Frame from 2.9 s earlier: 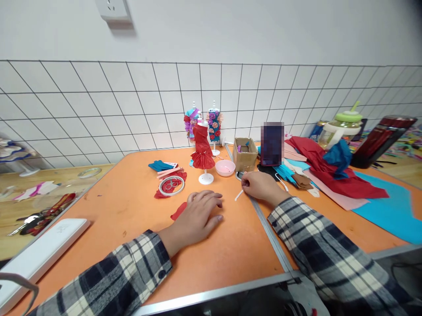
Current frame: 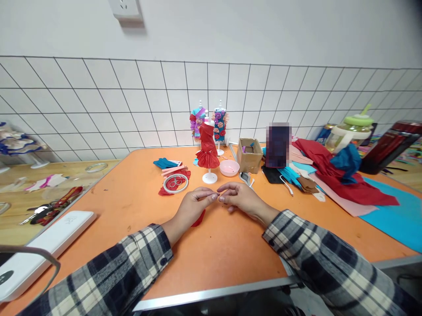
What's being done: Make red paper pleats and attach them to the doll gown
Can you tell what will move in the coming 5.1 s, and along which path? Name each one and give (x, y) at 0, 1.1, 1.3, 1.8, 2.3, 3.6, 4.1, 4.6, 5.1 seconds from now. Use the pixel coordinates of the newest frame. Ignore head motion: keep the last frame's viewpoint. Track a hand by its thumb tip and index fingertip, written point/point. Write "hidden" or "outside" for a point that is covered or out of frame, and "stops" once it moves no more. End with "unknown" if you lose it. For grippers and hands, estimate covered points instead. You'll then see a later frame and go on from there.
small red paper piece: (198, 219) (198, 219) (198, 219) (198, 219) (194, 210) (210, 198) stops
left hand: (217, 196)/(219, 199) (214, 194)/(218, 198) (215, 194)/(218, 199) (203, 184)/(212, 187) (192, 177)/(202, 181) (210, 205)/(213, 201) (209, 210)/(213, 210) stops
right hand: (218, 198)/(218, 193) (252, 190)/(248, 191) (250, 188)/(248, 190) (218, 208)/(214, 208) (205, 224)/(199, 223) (216, 207)/(213, 208) (219, 208)/(217, 207) stops

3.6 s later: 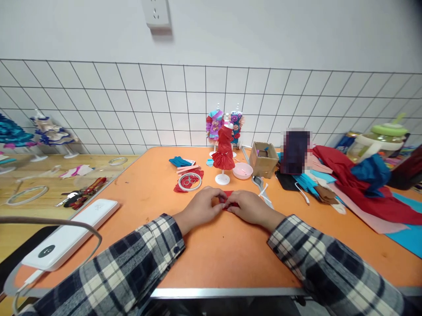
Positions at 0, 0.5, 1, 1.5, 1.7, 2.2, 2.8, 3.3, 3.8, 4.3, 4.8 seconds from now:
small red paper piece: (226, 198) (226, 198) (228, 198) (227, 198) (229, 198) (229, 199) (229, 200) (231, 203) (233, 204) (231, 205) (230, 206)
left hand: (224, 205)/(227, 201) (222, 210)/(226, 210) (223, 211)/(224, 211) (225, 209)/(226, 211) (227, 209)/(227, 212) (228, 207)/(227, 210) (228, 206)/(226, 208) stops
right hand: (229, 208)/(225, 208) (232, 209)/(230, 207) stops

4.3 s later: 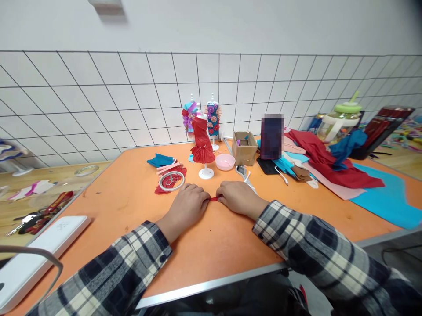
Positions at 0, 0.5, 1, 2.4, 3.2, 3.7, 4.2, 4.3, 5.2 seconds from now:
small red paper piece: (214, 199) (213, 200) (208, 200) (203, 188) (206, 190) (205, 202) (203, 206) (203, 206) (203, 194)
left hand: (208, 200)/(209, 202) (209, 200)/(209, 203) (211, 203)/(214, 192) (200, 182)/(203, 181) (201, 184)/(203, 184) (207, 195)/(211, 193) (211, 198)/(211, 201) (211, 197)/(212, 199) (208, 188)/(207, 192)
right hand: (220, 199)/(219, 197) (218, 199)/(218, 200) (221, 198)/(220, 199) (208, 194)/(204, 194) (213, 184)/(211, 189) (210, 194)/(205, 189) (209, 196)/(209, 195) (211, 195)/(210, 195) (252, 181)/(249, 182)

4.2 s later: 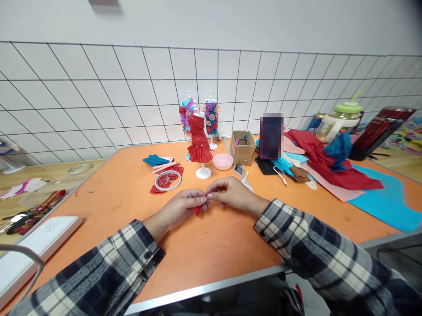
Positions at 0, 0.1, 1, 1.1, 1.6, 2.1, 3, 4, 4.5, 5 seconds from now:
small red paper piece: (198, 207) (198, 207) (199, 195) (199, 195) (202, 197) (205, 190) (210, 194) (214, 203) (216, 208) (213, 199)
left hand: (207, 199)/(207, 202) (206, 198)/(208, 200) (204, 188)/(203, 192) (205, 189)/(204, 193) (208, 193)/(206, 198) (206, 191)/(205, 195) (209, 197)/(211, 199) (208, 205)/(211, 208) (206, 205)/(217, 209) (200, 198)/(212, 198)
right hand: (205, 197)/(205, 196) (206, 195)/(206, 196) (249, 181)/(246, 182) (249, 181)/(245, 182) (248, 181)/(245, 182) (222, 185)/(222, 186) (211, 195)/(214, 196) (216, 200)/(213, 200) (216, 207)/(214, 206) (212, 193)/(212, 199)

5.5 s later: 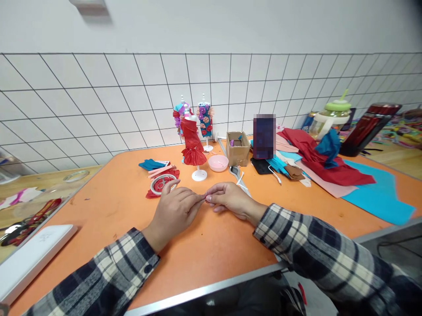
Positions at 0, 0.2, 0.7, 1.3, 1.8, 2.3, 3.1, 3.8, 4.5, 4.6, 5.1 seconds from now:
small red paper piece: (204, 198) (194, 204) (202, 204) (191, 215) (197, 210) (198, 213) (200, 205) (200, 196) (194, 197) (189, 199) (190, 198)
left hand: (199, 200)/(203, 200) (202, 201)/(204, 203) (205, 203)/(204, 205) (203, 208)/(204, 209) (206, 203)/(207, 205) (207, 204)/(205, 212) (203, 196)/(209, 204) (201, 191)/(202, 199) (194, 189)/(195, 196) (193, 193)/(195, 198) (189, 189)/(190, 193)
right hand: (205, 200)/(207, 197) (207, 201)/(205, 198) (208, 203)/(204, 202) (210, 204)/(203, 209) (204, 204)/(208, 194) (209, 204)/(207, 204) (210, 200)/(209, 200) (207, 188)/(206, 182) (203, 190)/(198, 179) (197, 200)/(192, 190) (190, 190)/(194, 191)

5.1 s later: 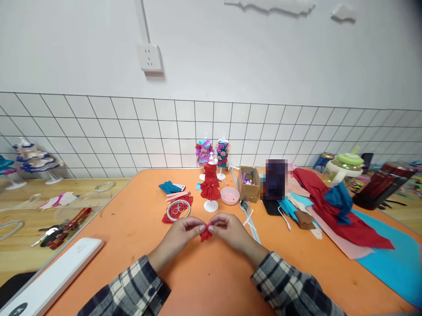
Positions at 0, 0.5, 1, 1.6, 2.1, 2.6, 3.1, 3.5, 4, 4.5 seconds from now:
small red paper piece: (206, 233) (203, 225) (203, 220) (226, 190) (217, 192) (215, 193) (219, 192) (232, 217) (230, 218) (229, 193)
doll mannequin in red gown: (210, 183) (210, 183) (210, 183) (210, 183) (213, 183) (214, 183) (214, 183) (214, 181) (215, 180) (220, 177)
left hand: (207, 226)/(206, 228) (201, 221)/(203, 221) (202, 220)/(202, 221) (202, 188)/(188, 172) (216, 179)/(214, 176) (220, 180)/(216, 176) (215, 179)/(213, 177) (214, 179)/(209, 172) (211, 176)/(202, 166) (221, 183)/(221, 191)
right hand: (207, 227)/(209, 226) (204, 218)/(205, 217) (206, 213)/(208, 213) (228, 186)/(227, 187) (222, 188)/(221, 188) (220, 188)/(219, 188) (220, 184)/(226, 191) (230, 197)/(231, 200) (230, 212)/(230, 211) (229, 188)/(226, 180)

